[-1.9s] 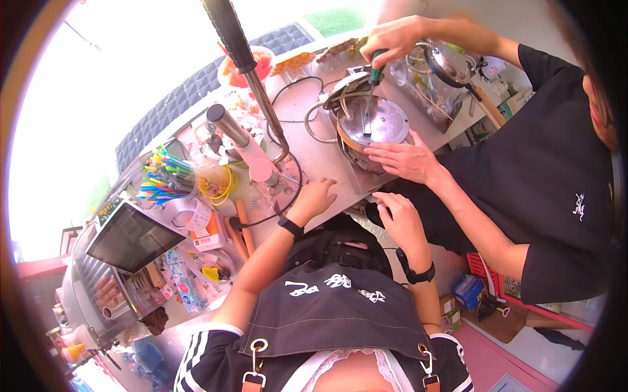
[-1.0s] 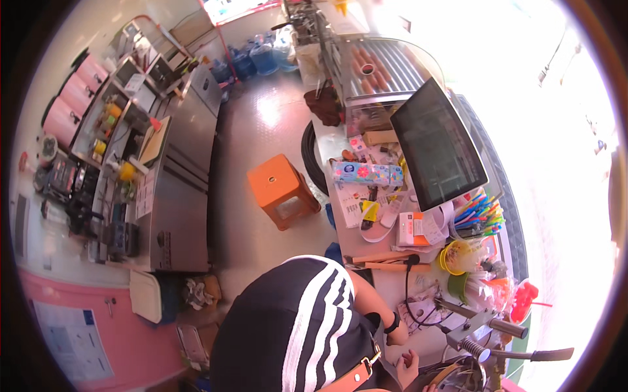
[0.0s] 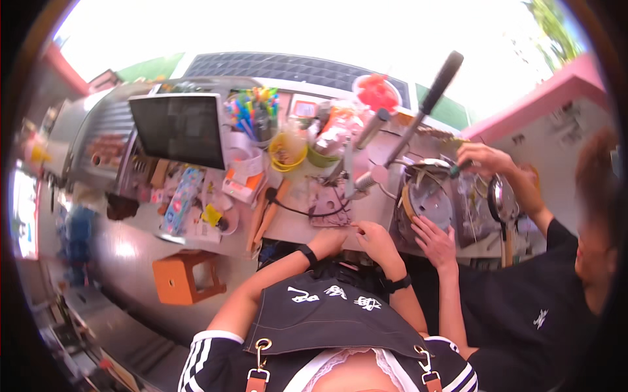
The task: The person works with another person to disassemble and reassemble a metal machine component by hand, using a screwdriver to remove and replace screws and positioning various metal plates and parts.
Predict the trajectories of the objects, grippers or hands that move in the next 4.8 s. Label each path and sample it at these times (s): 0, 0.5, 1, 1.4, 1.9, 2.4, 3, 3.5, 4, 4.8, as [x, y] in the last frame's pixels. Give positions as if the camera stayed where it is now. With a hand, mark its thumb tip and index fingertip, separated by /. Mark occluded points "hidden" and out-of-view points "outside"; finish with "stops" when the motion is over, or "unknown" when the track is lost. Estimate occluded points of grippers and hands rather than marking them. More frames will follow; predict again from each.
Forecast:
flat metal channel bar: [433, 199] [433, 199] [433, 199] [433, 199] [433, 199] [433, 199] [433, 199] [433, 199] [433, 199] [422, 207]
left hand: [338, 247]/[347, 233] [335, 252]/[337, 240] [341, 248]/[346, 237] [358, 239]/[361, 231] [367, 227]/[375, 216] [386, 189]/[388, 188] [396, 179]/[400, 182] [395, 177]/[395, 175] [392, 179]/[395, 177] [412, 202]/[405, 194]
right hand: [358, 233]/[353, 223] [375, 256]/[375, 247] [385, 247]/[386, 238] [383, 218]/[384, 207] [378, 239]/[379, 230] [375, 257]/[376, 250] [388, 247]/[390, 235] [412, 227]/[415, 218] [392, 249]/[393, 241] [428, 194]/[434, 199]

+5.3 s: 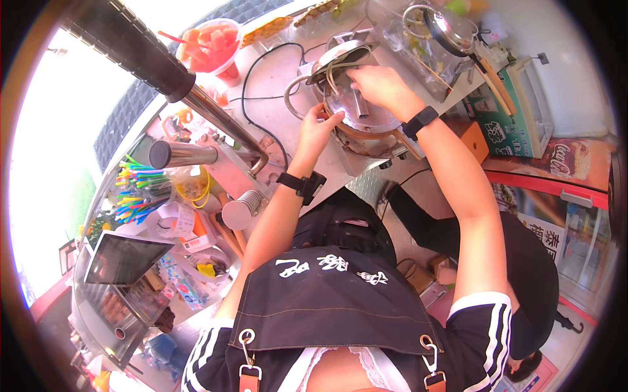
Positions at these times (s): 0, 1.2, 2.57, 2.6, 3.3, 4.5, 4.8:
flat metal channel bar: [360, 98] [362, 92] [404, 76] [405, 77] [411, 86] [421, 72] [422, 68]
left hand: [344, 109]/[326, 102] [341, 112]/[322, 102] [362, 147]/[341, 108] [363, 148]/[343, 110] [351, 145]/[356, 137] [357, 135]/[341, 109] [365, 141]/[370, 128]
right hand: [357, 81]/[354, 76] [357, 87]/[363, 81] [407, 74]/[406, 75] [407, 74]/[406, 75] [414, 85]/[410, 84] [429, 70]/[417, 71] [431, 65]/[417, 65]

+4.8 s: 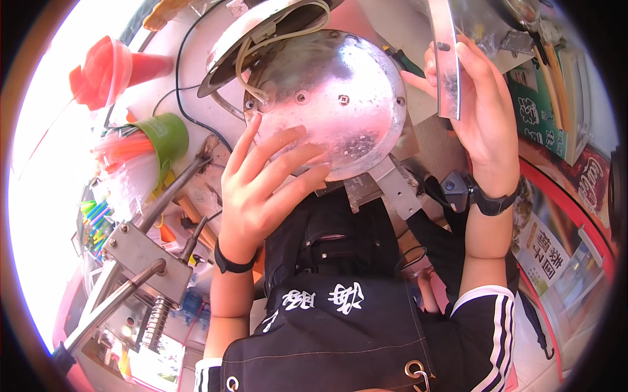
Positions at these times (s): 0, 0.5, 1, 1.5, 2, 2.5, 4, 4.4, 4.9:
flat metal channel bar: [446, 51] [444, 48] [470, 87] [459, 115] [450, 133] [428, 145] [436, 149] [434, 152] [439, 166]
left hand: [315, 180]/[321, 167] [359, 191]/[378, 182] [392, 209]/[409, 198] [385, 209]/[403, 189] [348, 168]/[368, 153] [363, 162]/[380, 162] [397, 168]/[410, 156] [388, 170]/[402, 158] [373, 138]/[417, 79]
right hand: [467, 46]/[437, 39] [465, 45]/[446, 28] [484, 87]/[464, 84] [472, 115]/[456, 107] [462, 133]/[446, 127] [440, 146]/[427, 139] [448, 152]/[435, 139] [447, 155]/[433, 143] [439, 174]/[437, 156]

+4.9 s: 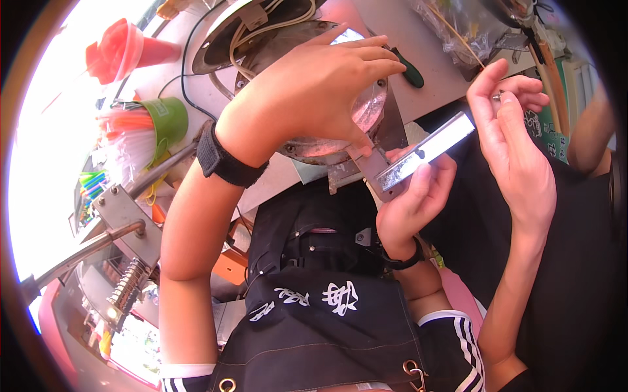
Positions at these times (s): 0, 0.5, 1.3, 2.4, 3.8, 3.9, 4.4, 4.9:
flat metal channel bar: [424, 153] [434, 153] [440, 135] [408, 56] [413, 56] stops
left hand: [358, 123]/[401, 65] [341, 135]/[393, 72] [356, 121]/[390, 73] [257, 112]/[249, 91] [264, 105]/[256, 93] [263, 105]/[256, 92] [258, 97]/[253, 85] [269, 98]/[252, 79]
right hand: [423, 160]/[422, 144] [433, 158]/[437, 145] [446, 140]/[440, 129] [413, 49]/[394, 39] [414, 50]/[398, 47] [415, 51]/[396, 43] [415, 49]/[399, 37] [416, 46]/[401, 26]

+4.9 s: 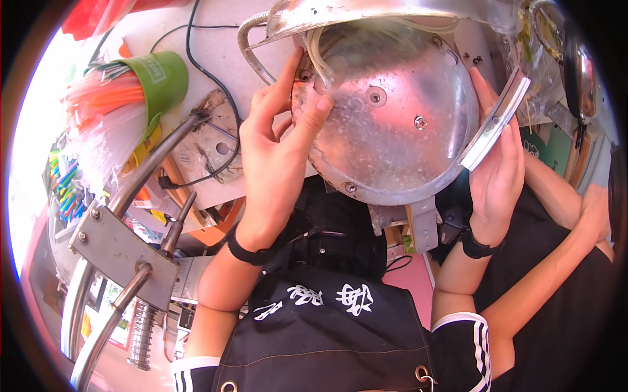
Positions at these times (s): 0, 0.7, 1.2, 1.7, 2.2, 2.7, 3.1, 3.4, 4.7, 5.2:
flat metal channel bar: [496, 122] [491, 120] [488, 117] [481, 115] [473, 115] [480, 113] [479, 113] [520, 101] [489, 75] [473, 93]
left hand: [326, 100]/[300, 60] [328, 104]/[299, 56] [325, 102]/[299, 52] [320, 103]/[298, 51] [319, 98]/[296, 47] [328, 99]/[299, 49] [330, 100]/[294, 47] [333, 98]/[278, 42] [317, 107]/[292, 60] [316, 112]/[293, 61]
right hand: [510, 116]/[495, 75] [507, 115]/[493, 67] [506, 111]/[477, 66] [495, 111]/[476, 65] [486, 115]/[477, 64] [497, 113]/[486, 60] [485, 121]/[478, 64] [402, 187]/[369, 181] [495, 87]/[486, 70] [486, 107]/[489, 83]

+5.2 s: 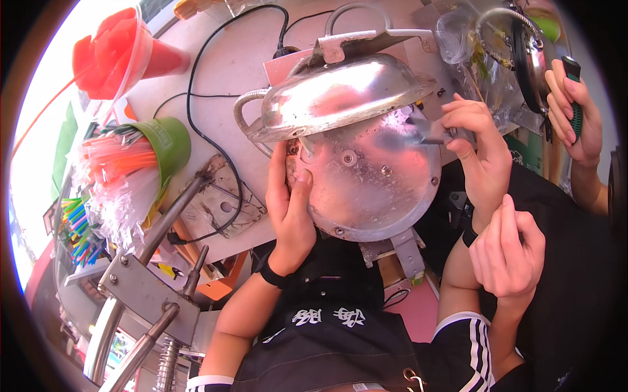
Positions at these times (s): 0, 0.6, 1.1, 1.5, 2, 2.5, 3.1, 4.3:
flat metal channel bar: [428, 132] [350, 166] [337, 156] [339, 162] [348, 165] [361, 155] [361, 155] hidden
round metal machine plate: [365, 167] [362, 167] [363, 164] [366, 161] [365, 158] [372, 159] [375, 153] [380, 141]
left hand: [305, 171]/[281, 128] [309, 163]/[296, 126] [306, 158]/[296, 119] [305, 153]/[297, 115] [330, 157]/[299, 115] [336, 146]/[307, 106] [316, 140]/[302, 103] [300, 137]/[310, 106]
right hand: [440, 140]/[441, 119] [370, 158]/[358, 144] [361, 146]/[343, 132] [357, 156]/[333, 135] [361, 155]/[332, 124] [392, 189]/[407, 148] [377, 183]/[415, 157] [332, 165]/[339, 162]

